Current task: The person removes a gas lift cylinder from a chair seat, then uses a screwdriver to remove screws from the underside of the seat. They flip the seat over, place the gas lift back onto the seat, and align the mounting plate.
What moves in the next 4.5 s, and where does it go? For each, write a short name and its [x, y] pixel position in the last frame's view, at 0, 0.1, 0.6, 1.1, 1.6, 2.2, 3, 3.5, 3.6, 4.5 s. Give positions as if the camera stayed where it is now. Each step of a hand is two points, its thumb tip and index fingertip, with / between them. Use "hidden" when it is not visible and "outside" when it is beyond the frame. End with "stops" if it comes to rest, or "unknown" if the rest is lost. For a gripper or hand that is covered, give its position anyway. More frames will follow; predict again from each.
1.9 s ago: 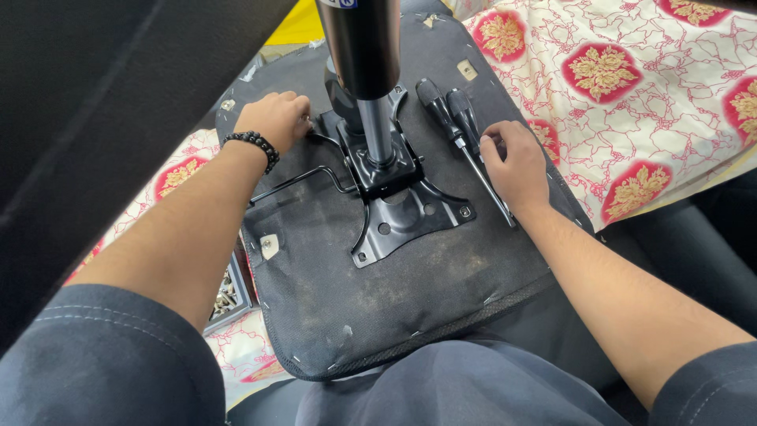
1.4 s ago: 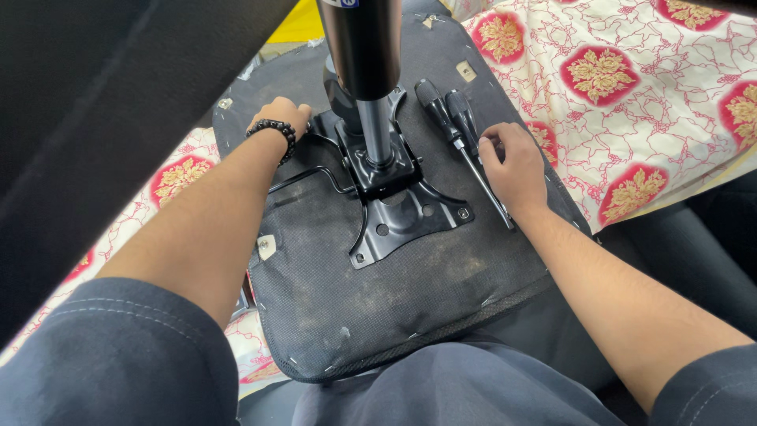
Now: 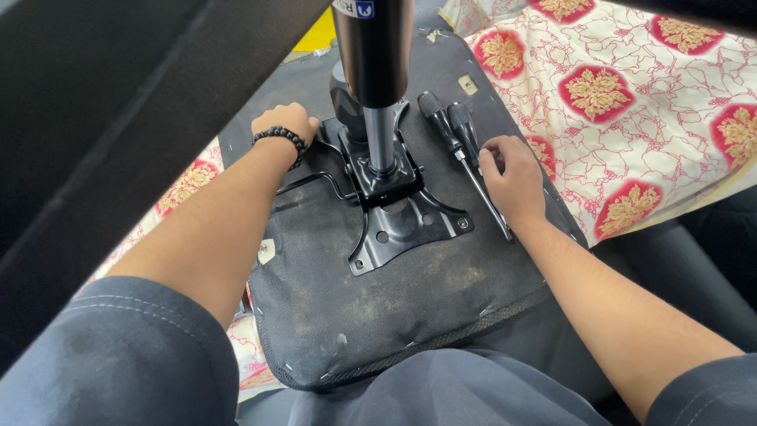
gas lift cylinder with black mounting plate and lever: [382, 167] [382, 167] [382, 167] [382, 167] [382, 167] [382, 167] [382, 167] [382, 167] [382, 167] [382, 148]
small metal screw: hidden hidden [314, 120] [313, 119] [312, 118] [299, 182] hidden hidden hidden hidden
left hand: [314, 120]/[299, 122] [313, 116]/[298, 121] [315, 128]/[303, 129] [313, 120]/[299, 128] [305, 109]/[301, 119] [295, 191]/[292, 194] [191, 286]/[186, 289] [265, 225]/[275, 227] [303, 210]/[307, 206] [335, 162]/[339, 172]
right hand: [485, 153]/[487, 152] [485, 153]/[487, 152] [485, 150]/[487, 151] [485, 149]/[487, 149] [486, 148]/[488, 148] [481, 146]/[485, 146] [479, 144]/[482, 144] [395, 138]/[398, 121] [378, 151]/[390, 114] [352, 176]/[377, 123]

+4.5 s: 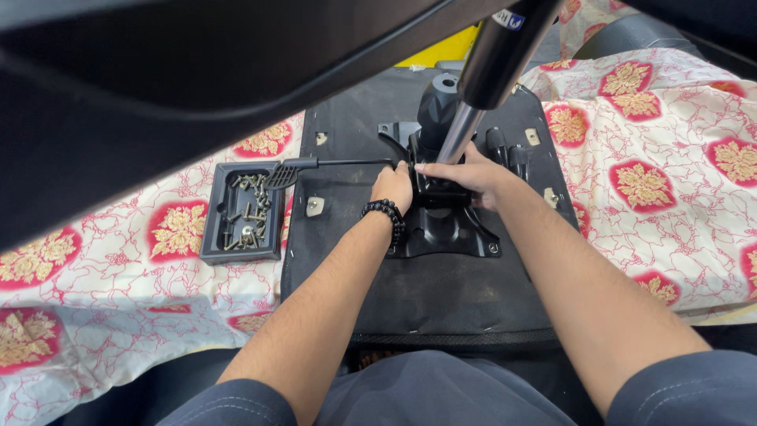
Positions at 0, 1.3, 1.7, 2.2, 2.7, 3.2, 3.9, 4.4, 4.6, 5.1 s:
gas lift cylinder with black mounting plate and lever: [447, 162] [438, 166] [450, 164] [495, 135] [580, 119] [681, 141] [684, 176] [686, 176] [691, 173] [689, 181]
left hand: [400, 159]/[394, 171] [383, 160]/[395, 172] [394, 149]/[411, 164] [444, 118]/[466, 126] [534, 95]/[550, 110] [629, 139]/[631, 149] [625, 176]/[609, 164] [637, 165]/[621, 173] [630, 172]/[614, 169] [619, 188]/[606, 176]
right hand: [419, 171]/[450, 142] [418, 132]/[428, 151] [438, 128]/[450, 139] [488, 87]/[493, 96] [592, 49]/[600, 64] [700, 80]/[705, 89] [721, 134]/[729, 143] [714, 141]/[719, 152] [713, 143]/[715, 152] [706, 154]/[735, 156]

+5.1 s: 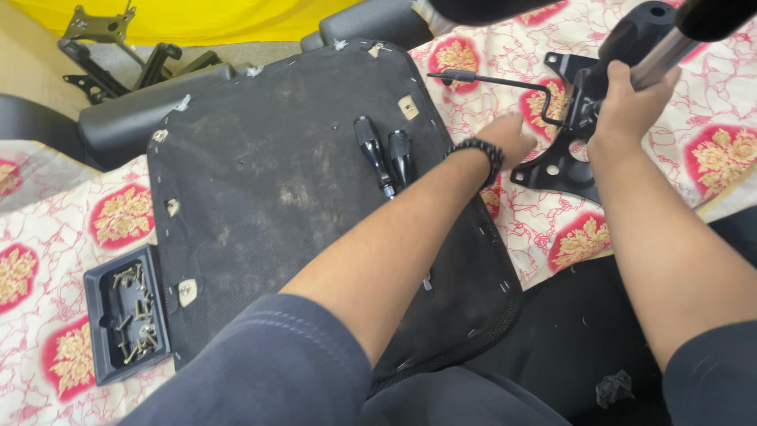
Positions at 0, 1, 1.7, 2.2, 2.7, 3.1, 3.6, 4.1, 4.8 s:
gas lift cylinder with black mounting plate and lever: [600, 112] [594, 136] stops
black-handled flathead screwdriver: [388, 189] [388, 189] [294, 216] [280, 213] stops
black-handled Phillips screwdriver: [403, 166] [400, 211] [368, 192] [485, 160] [488, 164] [486, 169] [461, 183] [415, 184] [445, 167]
small metal screw: hidden hidden hidden [432, 212] [434, 198] [438, 198] [437, 202] [434, 200] [429, 198]
left hand: [532, 138]/[520, 125] [371, 224]/[344, 216] [298, 231]/[291, 238] [380, 219]/[367, 205] [442, 194]/[439, 187] [444, 193]/[442, 187] [445, 193]/[440, 188] [440, 193]/[433, 182] [447, 188]/[436, 184]
right hand: [616, 68]/[651, 58] [404, 188]/[410, 170] [379, 164]/[380, 151] [502, 139]/[548, 114] [504, 143]/[547, 100] [498, 146]/[533, 108] [461, 164]/[490, 118] [409, 181]/[406, 151] [431, 128]/[438, 115]

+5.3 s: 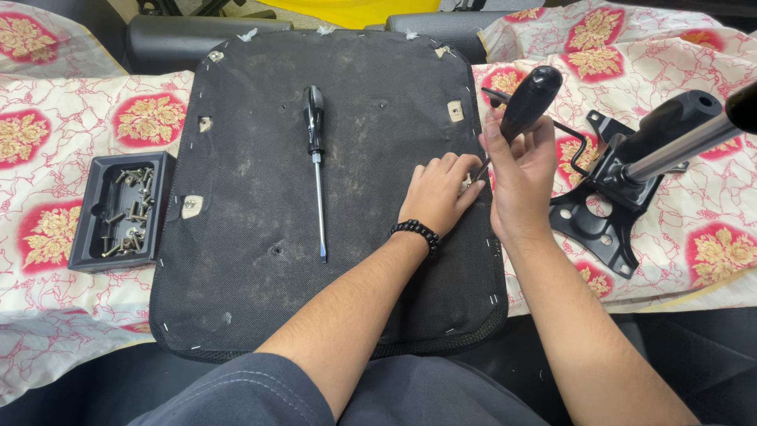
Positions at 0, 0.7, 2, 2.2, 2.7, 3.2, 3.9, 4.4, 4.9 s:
right hand: [491, 125]/[508, 120] [497, 139]/[513, 120] [516, 142]/[530, 122] [511, 147]/[525, 127] [507, 147]/[527, 120] [505, 131]/[502, 131] [495, 128]/[512, 115] [488, 138]/[511, 121] [496, 142]/[526, 126]

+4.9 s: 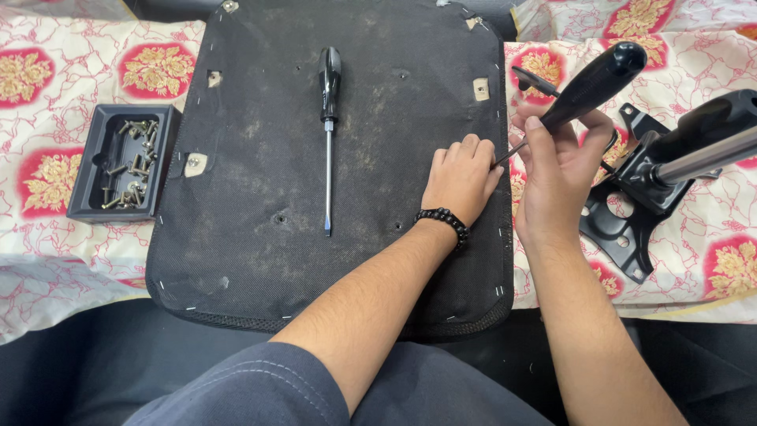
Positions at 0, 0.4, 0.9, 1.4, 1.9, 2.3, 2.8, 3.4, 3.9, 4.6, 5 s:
black-handled Phillips screwdriver: [531, 136] [529, 128] [532, 132] [536, 141] [526, 129] [528, 123] [544, 133] [544, 140] [572, 124] [557, 136] [543, 145]
left hand: [500, 172]/[489, 163] [501, 171]/[492, 162] [500, 172]/[493, 163] [499, 174]/[494, 164] [499, 177]/[490, 166] [498, 176]/[497, 161] [500, 176]/[498, 162] [505, 176]/[494, 164] [505, 173]/[490, 160] [506, 179]/[500, 161] [507, 177]/[514, 165]
right hand: [533, 125]/[569, 109] [534, 124]/[561, 102] [533, 119]/[539, 104] [533, 117]/[575, 96] [530, 119]/[562, 101] [541, 110]/[543, 93] [553, 110]/[573, 106] [549, 103]/[574, 92] [557, 94]/[569, 79] [550, 134]/[552, 112] [535, 142]/[537, 124]

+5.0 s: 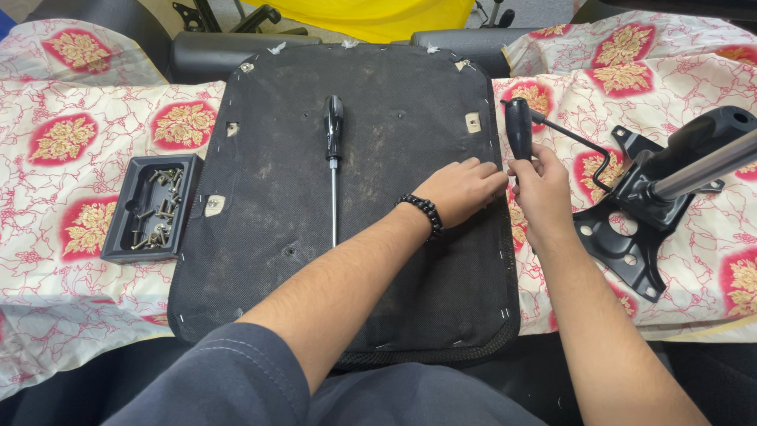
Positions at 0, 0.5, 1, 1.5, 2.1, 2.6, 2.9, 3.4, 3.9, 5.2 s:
black-handled Phillips screwdriver: [523, 166] [446, 134] [410, 156] stops
left hand: [491, 197]/[496, 185] [494, 195]/[484, 177] [484, 193]/[476, 185] [481, 197]/[471, 194] [473, 192]/[464, 186] [470, 190]/[466, 184] [469, 190]/[466, 184] [469, 189]/[466, 184] [470, 190]/[467, 183] [474, 187]/[473, 180]
right hand: [514, 164]/[516, 147] [441, 151]/[425, 137] [432, 138]/[419, 130] [486, 188]/[493, 193] [482, 198]/[496, 192] [477, 200]/[489, 190] [480, 200]/[495, 194] [484, 200]/[479, 187] [478, 202]/[484, 182] [485, 201]/[482, 187]

